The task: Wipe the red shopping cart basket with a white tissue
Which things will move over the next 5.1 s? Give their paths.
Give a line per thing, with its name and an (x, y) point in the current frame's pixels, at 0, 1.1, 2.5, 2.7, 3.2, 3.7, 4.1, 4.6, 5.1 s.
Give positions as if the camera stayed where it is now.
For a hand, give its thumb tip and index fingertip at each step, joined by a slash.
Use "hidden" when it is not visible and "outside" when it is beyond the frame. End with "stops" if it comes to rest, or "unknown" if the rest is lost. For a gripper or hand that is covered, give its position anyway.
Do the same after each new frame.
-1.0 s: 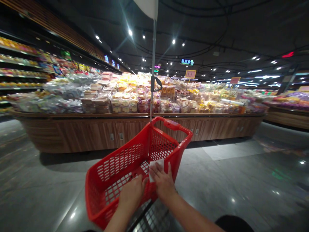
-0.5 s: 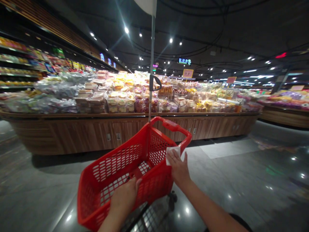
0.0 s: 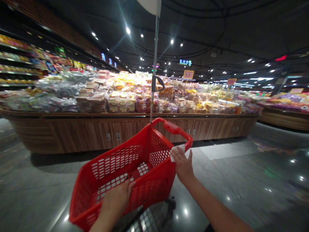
red shopping cart: (131, 172) (129, 174) (127, 174) (127, 174) (124, 176) (124, 172) stops
white tissue: (177, 151) (174, 158) (170, 158) (182, 150) (174, 153) (182, 152) (183, 155) (184, 142) (176, 156)
left hand: (132, 183)/(129, 185) (123, 186)/(121, 189) (116, 188)/(116, 190) (115, 187)/(114, 193) (154, 172)/(152, 163) (162, 164)/(158, 166) (162, 164)/(158, 166) (160, 165)/(155, 168) (158, 169)/(153, 171)
right hand: (178, 158)/(171, 151) (177, 169)/(169, 157) (174, 158)/(169, 157) (183, 150)/(179, 152) (176, 155)/(171, 154) (182, 164)/(183, 151) (180, 167)/(182, 154) (190, 151)/(182, 145) (179, 156)/(174, 160)

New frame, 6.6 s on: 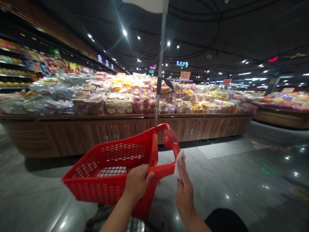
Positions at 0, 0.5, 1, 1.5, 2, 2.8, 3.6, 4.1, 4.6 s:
red shopping cart: (124, 171) (125, 171) (125, 171) (124, 172) (124, 171) (129, 164) (132, 166) stops
white tissue: (180, 164) (181, 170) (175, 171) (175, 161) (173, 151) (165, 153) (164, 144) (164, 139) (166, 146)
left hand: (153, 171)/(150, 172) (154, 171)/(149, 173) (155, 170)/(150, 173) (156, 169)/(151, 171) (151, 173)/(147, 175) (145, 177)/(144, 166) (165, 181)/(156, 186) (163, 181)/(154, 185) (161, 181)/(152, 185)
right hand: (180, 176)/(179, 160) (182, 176)/(182, 162) (180, 184)/(174, 169) (182, 172)/(171, 164) (179, 158)/(173, 158) (170, 158)/(165, 160) unknown

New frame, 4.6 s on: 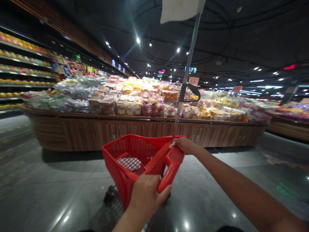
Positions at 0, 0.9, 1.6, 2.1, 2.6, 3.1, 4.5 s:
red shopping cart: (140, 166) (144, 164) (143, 164) (143, 164) (144, 165) (142, 165) (150, 164)
white tissue: (173, 150) (178, 167) (183, 153) (181, 154) (177, 148) (152, 159) (172, 160)
left hand: (168, 185)/(159, 188) (165, 183)/(156, 184) (165, 183)/(157, 184) (163, 184)/(155, 185) (149, 188)/(143, 187) (154, 181)/(148, 178) (138, 179)/(135, 172)

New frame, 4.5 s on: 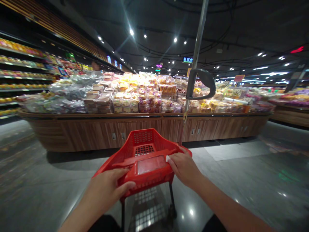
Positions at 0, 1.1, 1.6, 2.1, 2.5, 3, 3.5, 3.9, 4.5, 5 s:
red shopping cart: (145, 163) (146, 164) (144, 163) (144, 162) (144, 161) (144, 162) (147, 160) (147, 158) (144, 155) (145, 156)
white tissue: (168, 159) (182, 155) (180, 142) (184, 150) (188, 158) (189, 160) (192, 147) (178, 152) (167, 156) (175, 157)
left hand: (132, 180)/(130, 173) (138, 182)/(133, 169) (140, 180)/(134, 169) (141, 178)/(135, 167) (140, 179)/(136, 168) (139, 179)/(134, 168) (132, 176)/(130, 165) (126, 170)/(127, 156) (170, 169)/(164, 162) (161, 175)/(155, 167)
right hand: (171, 158)/(170, 164) (181, 163)/(179, 157) (179, 141)/(181, 144) unknown

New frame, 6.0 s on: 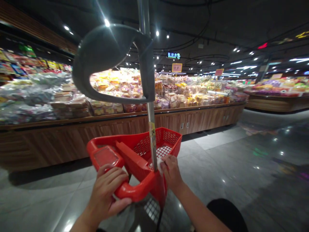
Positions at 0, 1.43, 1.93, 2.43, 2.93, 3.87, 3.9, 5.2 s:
red shopping cart: (145, 162) (170, 164) (161, 160) (162, 159) (165, 163) (166, 166) (166, 167) (167, 172)
white tissue: (161, 165) (146, 167) (144, 144) (146, 134) (145, 141) (144, 173) (144, 173) (146, 200)
left hand: (131, 202)/(129, 180) (137, 179)/(124, 184) (133, 182)/(122, 184) (132, 180)/(122, 183) (133, 178)/(121, 183) (130, 175)/(117, 179) (130, 175)/(117, 179) unknown
right hand: (163, 162)/(159, 162) (151, 165)/(144, 166) (147, 149)/(144, 148) (147, 138)/(145, 139) (147, 147)/(143, 145) (154, 175)/(145, 177) (155, 176)/(146, 178) (146, 220)/(141, 223)

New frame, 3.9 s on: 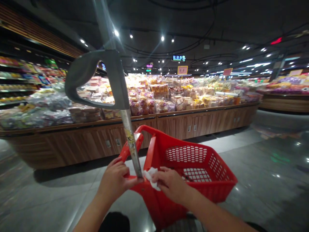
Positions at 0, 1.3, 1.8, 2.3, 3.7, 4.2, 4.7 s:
red shopping cart: (175, 172) (177, 178) stops
white tissue: (153, 177) (156, 205) (162, 215) (170, 227) (186, 231) (190, 184) (181, 183)
right hand: (164, 181)/(155, 182) (155, 226)/(151, 229) (170, 170)/(172, 174) (173, 190)/(170, 189) (181, 210)/(181, 214) (192, 199)/(189, 197) (186, 195)/(175, 183)

